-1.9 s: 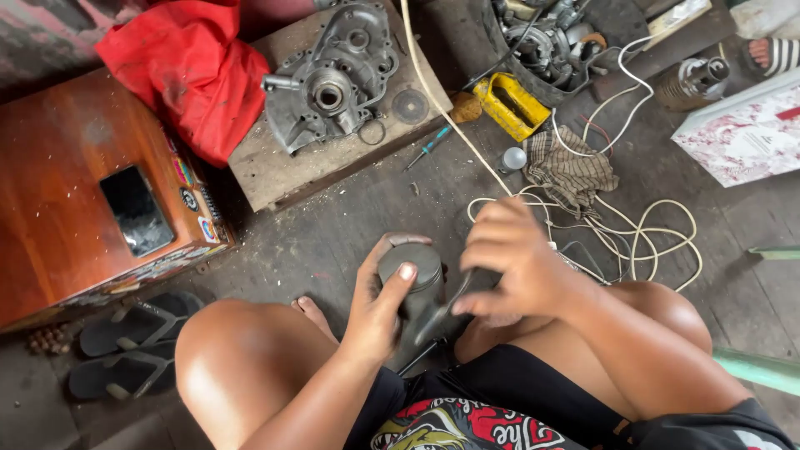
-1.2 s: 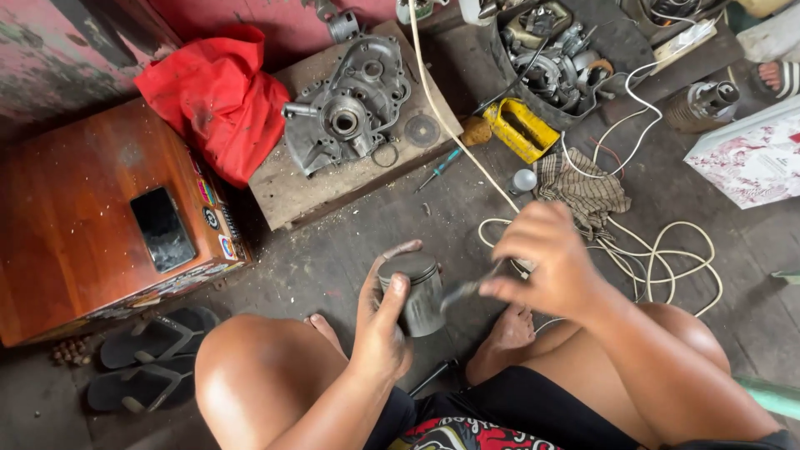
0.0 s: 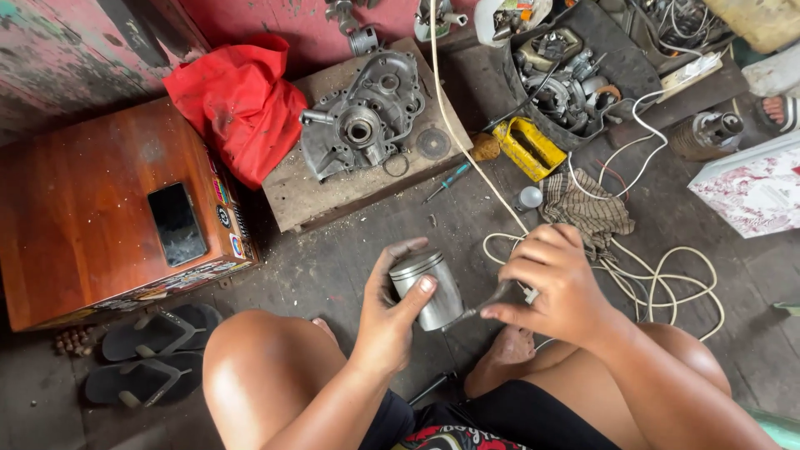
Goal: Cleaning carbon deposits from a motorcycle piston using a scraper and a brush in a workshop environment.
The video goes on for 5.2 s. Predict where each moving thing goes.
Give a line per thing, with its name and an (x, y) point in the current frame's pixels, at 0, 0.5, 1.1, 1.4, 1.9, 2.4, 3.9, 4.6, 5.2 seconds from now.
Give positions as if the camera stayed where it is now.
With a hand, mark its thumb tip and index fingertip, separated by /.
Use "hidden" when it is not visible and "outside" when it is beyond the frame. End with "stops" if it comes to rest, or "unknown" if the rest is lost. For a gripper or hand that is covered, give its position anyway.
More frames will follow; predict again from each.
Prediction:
silver metal piston: (429, 290) (430, 299) (436, 300) (422, 294) (434, 311) (437, 314) (404, 282) (423, 294) (418, 299)
dirty blue-handled toothbrush: (495, 297) (481, 326) (474, 330) (493, 326) (500, 297) (485, 332) (498, 303) (485, 314) (478, 318)
left hand: (434, 280)/(426, 247) (441, 284)/(436, 246) (445, 284)/(441, 254) (430, 284)/(421, 241) (437, 302)/(442, 257) (442, 294)/(443, 258) (417, 274)/(410, 248) (409, 268)/(417, 242) (417, 281)/(416, 242)
right hand: (479, 328)/(500, 293) (476, 338)/(495, 303) (465, 351)/(492, 313) (485, 351)/(497, 313) (488, 325)/(505, 299) (477, 344)/(501, 319) (503, 303)/(500, 289) (486, 313)/(490, 298) (479, 317)/(486, 305)

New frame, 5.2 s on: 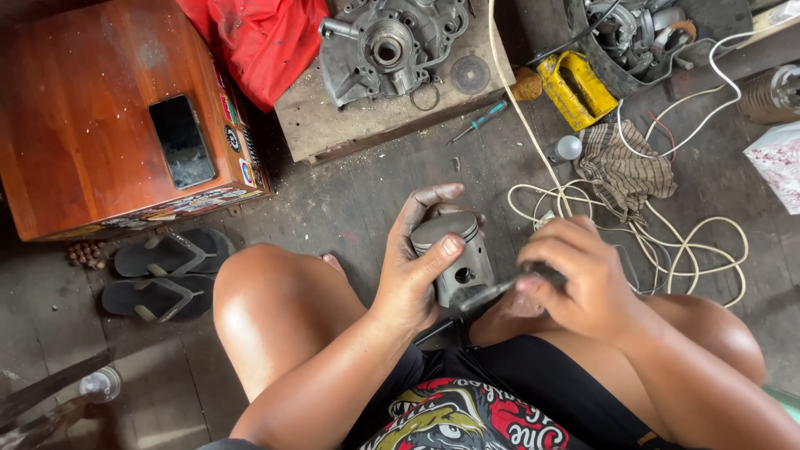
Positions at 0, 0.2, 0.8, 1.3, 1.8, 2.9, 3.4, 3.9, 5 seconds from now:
silver metal piston: (455, 256) (457, 251) (459, 278) (519, 281) (658, 221) (643, 222) (634, 217) (628, 217) (622, 216)
dirty blue-handled toothbrush: (515, 281) (531, 263) (534, 269) (576, 238) (716, 212) (611, 258) (603, 255) (646, 228) (647, 223)
black smartphone: (182, 141) (182, 141) (182, 141) (182, 141) (182, 141) (161, 133) (152, 136) stops
left hand: (460, 238)/(457, 191) (457, 232)/(450, 191) (460, 262)/(464, 198) (498, 299)/(510, 200) (205, 155)/(146, 153) (200, 161)/(112, 146) (199, 163)/(106, 155) (200, 161)/(155, 148) (200, 166)/(113, 163)
right hand: (519, 281)/(524, 267) (532, 261)/(532, 253) (537, 282)/(531, 259) (535, 326)/(502, 259) (654, 251)/(656, 196) (639, 247)/(643, 197) (626, 244)/(632, 194) (622, 245)/(621, 194) (613, 243)/(617, 199)

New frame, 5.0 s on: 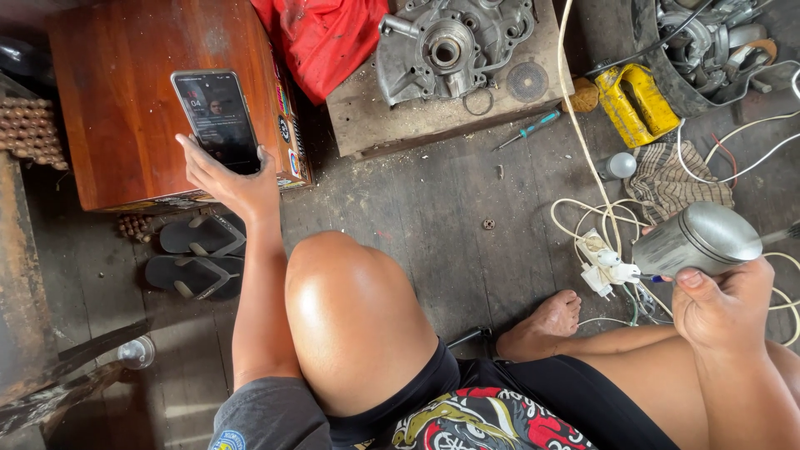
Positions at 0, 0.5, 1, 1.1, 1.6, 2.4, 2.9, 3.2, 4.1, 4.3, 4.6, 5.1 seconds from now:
silver metal piston: (695, 243) (693, 242) (692, 243) (693, 244) (669, 265) (638, 265) (675, 289) (647, 283) (598, 243) (576, 242) (581, 251) (570, 252)
dirty blue-handled toothbrush: (725, 252) (724, 251) (729, 249) (731, 250) (734, 249) (700, 246) (728, 225) (690, 229) (620, 288) (609, 288) (605, 294) (596, 301)
black smartphone: (218, 122) (216, 123) (216, 123) (216, 125) (217, 124) (238, 133) (257, 145) stops
left hand: (255, 150)/(179, 142) (254, 151)/(179, 139) (253, 151)/(180, 140) (254, 151)/(179, 140) (253, 151)/(182, 141) (269, 152)/(195, 132) (509, 273)/(546, 142) (669, 347)/(701, 232) (596, 212)/(621, 199) (563, 200)/(600, 192) (579, 208)/(615, 196) (574, 210)/(610, 202)
right hand: (685, 270)/(689, 224) (683, 268)/(689, 220) (685, 270)/(688, 218) (686, 271)/(688, 219) (670, 304)/(663, 229) (640, 303)/(616, 234) (754, 300)/(632, 244) (685, 258)/(649, 269) (634, 291)/(629, 272) (633, 287)/(628, 263) (623, 296)/(618, 279) (618, 298)/(614, 281)

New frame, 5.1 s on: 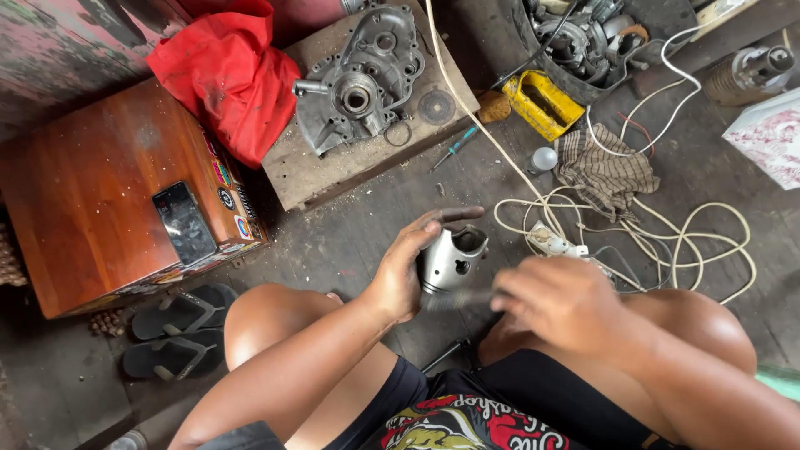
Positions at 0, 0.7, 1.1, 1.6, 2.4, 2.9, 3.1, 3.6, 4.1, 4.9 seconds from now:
dirty blue-handled toothbrush: (490, 296) (489, 288) (522, 255) (524, 251) (499, 285) (501, 271) (524, 243) (524, 246) (523, 241) (518, 240)
left hand: (439, 223)/(478, 208) (423, 220)/(468, 199) (425, 224)/(487, 221) (430, 227)/(484, 223) (430, 227)/(467, 201) (446, 234)/(473, 211) (444, 231)/(478, 221) (453, 235)/(472, 217) (444, 226)/(464, 212) (445, 221)/(450, 192)
right hand: (504, 289)/(503, 274) (498, 280)/(498, 261) (514, 280)/(510, 256) (507, 279)/(509, 256) (504, 287)/(508, 267) (509, 274)/(510, 256) (517, 269)/(519, 249) (519, 271)/(521, 254) (513, 267)/(517, 251) (515, 265)/(521, 248)

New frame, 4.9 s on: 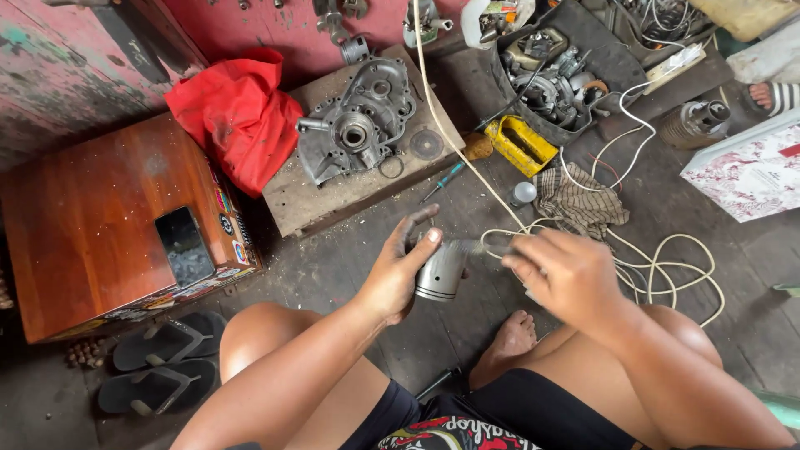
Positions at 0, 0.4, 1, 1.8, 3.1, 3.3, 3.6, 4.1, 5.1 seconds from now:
dirty blue-handled toothbrush: (502, 251) (482, 304) (500, 253) (498, 273) (481, 313) (483, 288) (476, 306) (476, 294) (471, 304)
left hand: (439, 229)/(442, 209) (430, 260)/(450, 239) (432, 236)/(450, 232) (427, 246)/(454, 223) (423, 239)/(458, 221) (422, 231)/(455, 215) (426, 233)/(447, 212) (412, 220)/(437, 212) (431, 230)/(450, 233)
right hand: (501, 273)/(505, 259) (475, 313)/(484, 295) (492, 280)/(493, 266) (502, 291)/(503, 270) (491, 307)/(490, 287) (491, 293)/(493, 277) (487, 299)/(490, 281) (487, 286)/(490, 275) (486, 296)/(487, 280)

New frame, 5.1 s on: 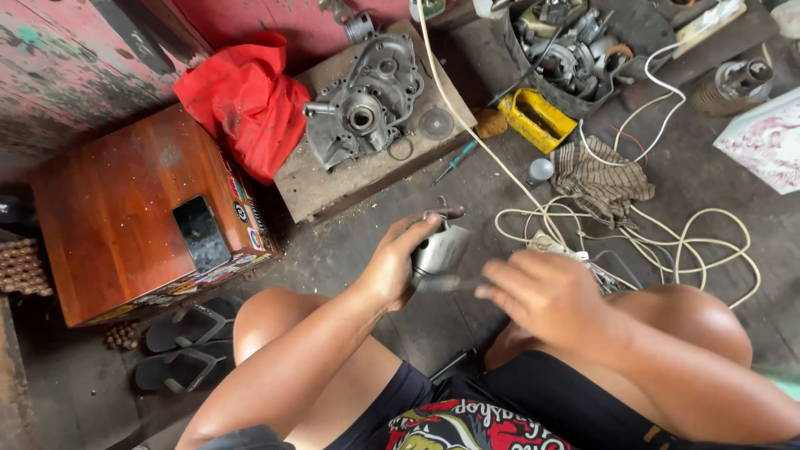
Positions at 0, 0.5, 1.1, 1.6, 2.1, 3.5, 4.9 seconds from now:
dirty blue-handled toothbrush: (480, 285) (480, 281) (490, 259) (479, 282) (483, 279) (601, 244) (574, 347)
left hand: (436, 210)/(458, 213) (428, 207)/(456, 208) (430, 210)/(454, 203) (434, 209)/(456, 202) (439, 210)/(455, 206) (439, 213)/(448, 223) (447, 247)/(437, 233)
right hand: (495, 276)/(497, 260) (496, 274)/(498, 259) (496, 268)/(499, 255) (488, 277)/(491, 264) (490, 274)/(493, 259) (581, 256)/(545, 246) (524, 324)/(536, 307)

